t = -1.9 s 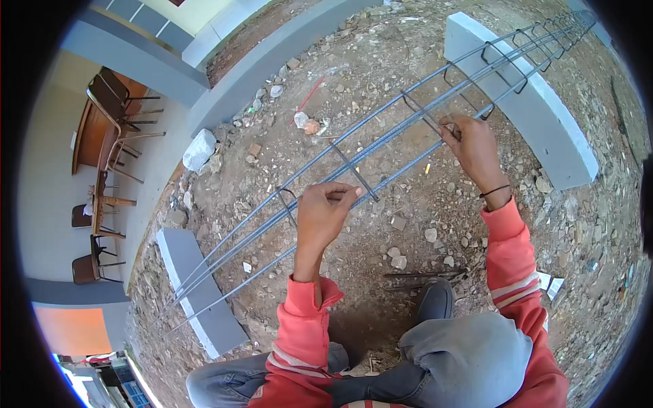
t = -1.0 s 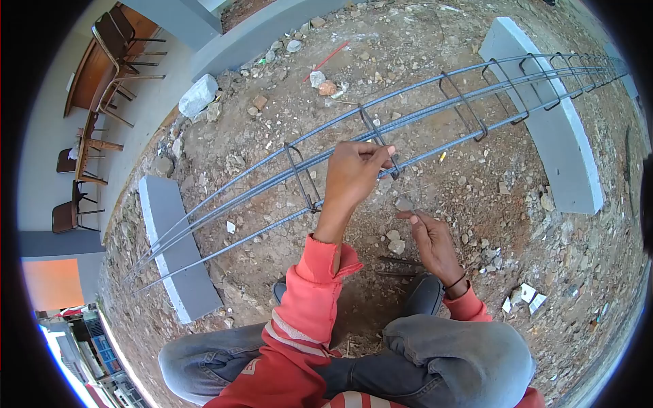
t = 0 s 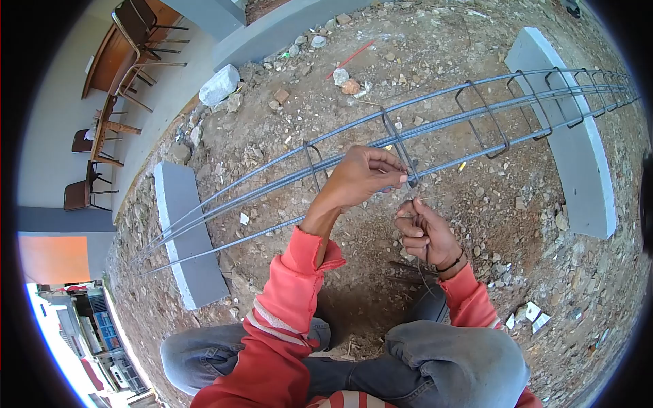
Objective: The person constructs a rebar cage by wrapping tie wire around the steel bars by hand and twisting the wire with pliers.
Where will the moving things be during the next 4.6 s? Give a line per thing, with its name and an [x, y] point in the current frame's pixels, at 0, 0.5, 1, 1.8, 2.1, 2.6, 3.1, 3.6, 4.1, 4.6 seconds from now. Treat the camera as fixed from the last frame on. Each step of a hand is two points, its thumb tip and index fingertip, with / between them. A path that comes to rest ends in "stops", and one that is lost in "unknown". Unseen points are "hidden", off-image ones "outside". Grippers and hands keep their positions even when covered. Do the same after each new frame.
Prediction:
thin tie wire: [416, 212] [422, 219] [419, 194] [424, 179] [417, 198] [423, 192] [424, 182] [424, 176] [424, 169] [421, 167]
left hand: [402, 175]/[402, 169] [405, 174]/[398, 171] [422, 175]/[406, 167] [412, 171]/[411, 170] [407, 168]/[402, 169] [422, 171]/[407, 163] [418, 171]/[407, 165] stops
right hand: [419, 198]/[398, 213] [423, 199]/[411, 207] [423, 191]/[412, 197] [435, 180]/[436, 175] [436, 212]/[427, 204] [435, 204]/[433, 196] [439, 193]/[432, 184] [441, 176]/[432, 155] [435, 178]/[411, 147] [436, 165]/[433, 160]

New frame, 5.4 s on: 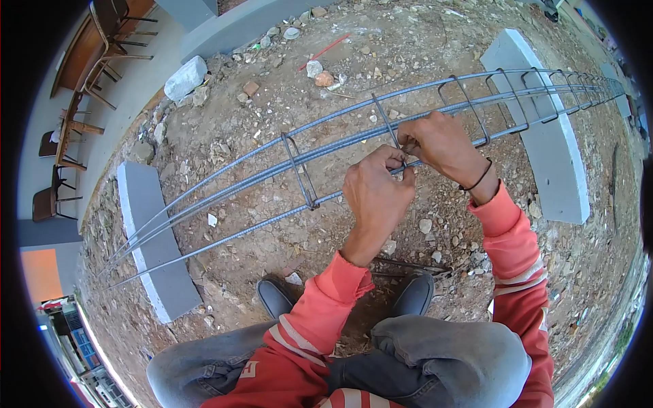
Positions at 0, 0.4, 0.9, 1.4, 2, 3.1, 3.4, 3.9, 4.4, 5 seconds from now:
long-handled steel pliers: [410, 268] [410, 268] [410, 268] [410, 268] [410, 268] [410, 268] [410, 268] [410, 268] [410, 268] [428, 239]
thin tie wire: [404, 157] [404, 159] [404, 162] [420, 181] [483, 224] [421, 173] [414, 192] [412, 174] [411, 197] hidden
left hand: [408, 169]/[400, 160] [408, 170]/[400, 159] [409, 169]/[403, 157] [410, 169]/[399, 157] [409, 174]/[403, 167] [411, 182]/[410, 173] [413, 182]/[404, 165] [416, 136]/[408, 143] [409, 140]/[406, 141] [411, 131]/[414, 139]
right hand: [412, 147]/[410, 139] [407, 157]/[411, 164] [410, 155]/[413, 155] [431, 191]/[433, 181] [497, 224]/[497, 218] [432, 176]/[433, 173] [422, 196]/[416, 199] [411, 174]/[416, 182] [397, 257]/[402, 243] [419, 249]/[422, 242]

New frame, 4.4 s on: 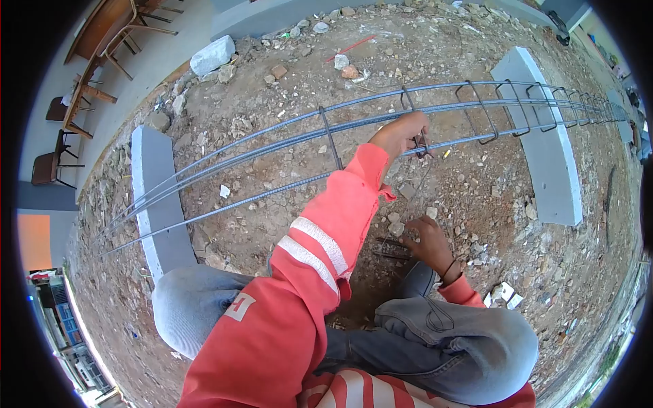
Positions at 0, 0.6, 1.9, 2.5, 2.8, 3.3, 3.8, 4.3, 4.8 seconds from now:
long-handled steel pliers: [396, 248] [436, 223] [487, 231] [463, 168] [457, 177] [428, 202] [429, 198] [447, 188] [437, 191]
thin tie wire: [424, 178] hidden hidden [446, 204] [413, 209] [352, 216] [433, 172] hidden hidden
right hand: [407, 235]/[412, 223] [427, 231]/[429, 225] [483, 214]/[475, 208] [478, 181]/[469, 171] [464, 192]/[468, 182] [434, 215]/[418, 208] [430, 226]/[434, 217] [457, 217]/[458, 200] [430, 200]/[438, 205]

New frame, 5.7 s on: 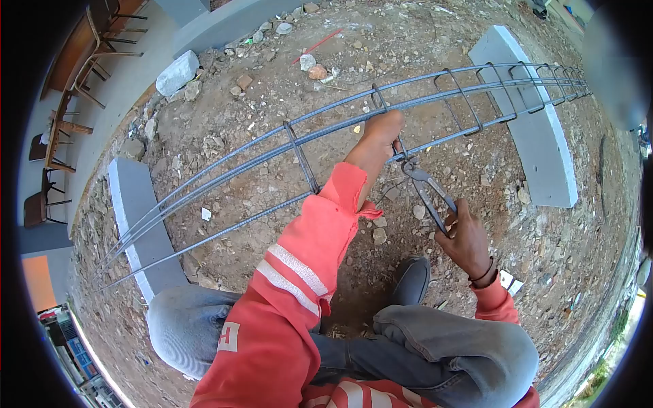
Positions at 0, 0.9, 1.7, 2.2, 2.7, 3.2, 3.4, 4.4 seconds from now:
long-handled steel pliers: [431, 196] [425, 195] [426, 193] [422, 207] [418, 200] [425, 198] [418, 203] [499, 222]
left hand: [401, 121]/[394, 121] [401, 122]/[392, 121] [404, 123]/[395, 123] [403, 123]/[393, 120] [401, 126]/[394, 121] [402, 121]/[397, 123] [401, 119]/[395, 124] [463, 165]/[450, 167]
right hand: [436, 236]/[442, 222] [438, 221]/[451, 212] [428, 215]/[446, 217] [419, 252]/[416, 242] [419, 238]/[426, 247] [435, 239]/[448, 222] [421, 249]/[414, 242] [518, 249]/[476, 212]

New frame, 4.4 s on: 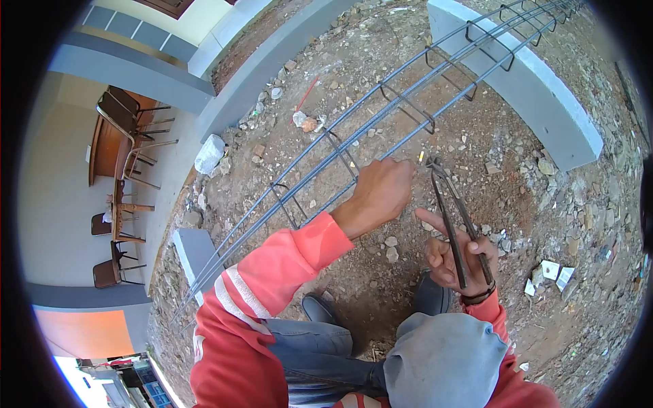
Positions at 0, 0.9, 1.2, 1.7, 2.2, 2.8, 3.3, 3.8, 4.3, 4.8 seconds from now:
long-handled steel pliers: [455, 219] [505, 223] [505, 223] [505, 223] [505, 223] [505, 223] [505, 223] [505, 223] [505, 223] hidden
thin tie wire: [416, 168] [357, 71] [366, 92] [345, 99] [370, 90] [368, 77] [292, 61] outside outside outside
left hand: [412, 171]/[406, 177] [354, 61]/[363, 70] [363, 73]/[369, 79] [342, 86]/[349, 93] [360, 83]/[366, 89] [347, 67]/[346, 77] [218, 31]/[224, 29] outside unknown
right hand: [486, 245]/[422, 217] [422, 118]/[425, 110] [412, 120]/[416, 116] [407, 127]/[420, 115] [437, 72]/[444, 70] [420, 63]/[440, 66] [365, 42]/[373, 41] unknown

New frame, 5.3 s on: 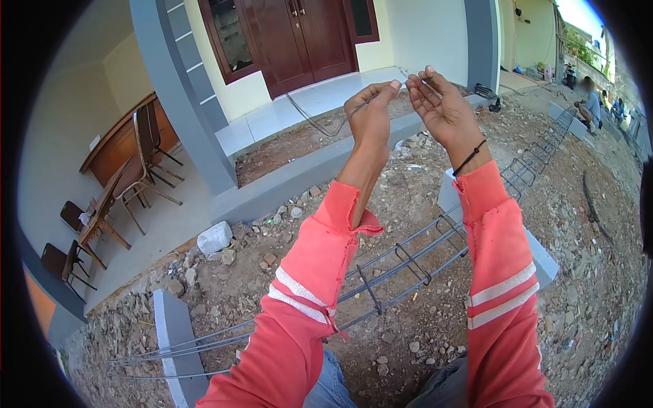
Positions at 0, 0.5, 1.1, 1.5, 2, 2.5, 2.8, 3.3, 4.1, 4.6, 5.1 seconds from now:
thin tie wire: [352, 112] [391, 106] [403, 108] [391, 118] [387, 92] [381, 105] [377, 102] [416, 102] [393, 102] [426, 125] [407, 135]
left hand: [395, 83]/[396, 87] [379, 94]/[382, 103] [420, 105]/[420, 116] [386, 78]/[395, 100] [376, 80]/[388, 91] [367, 85]/[376, 76] [368, 89]/[372, 75] [414, 94]/[403, 96] [382, 109]/[380, 112] [422, 134]/[420, 136] [400, 133]/[401, 129]
right hand: [430, 70]/[419, 76] [414, 89]/[405, 87] [414, 83]/[406, 90] [418, 66]/[410, 63] [399, 87]/[396, 84] [383, 101]/[380, 99] [379, 107]/[375, 101] [418, 76]/[411, 80] [403, 115]/[417, 133] [448, 89]/[438, 97] [410, 133]/[428, 148]

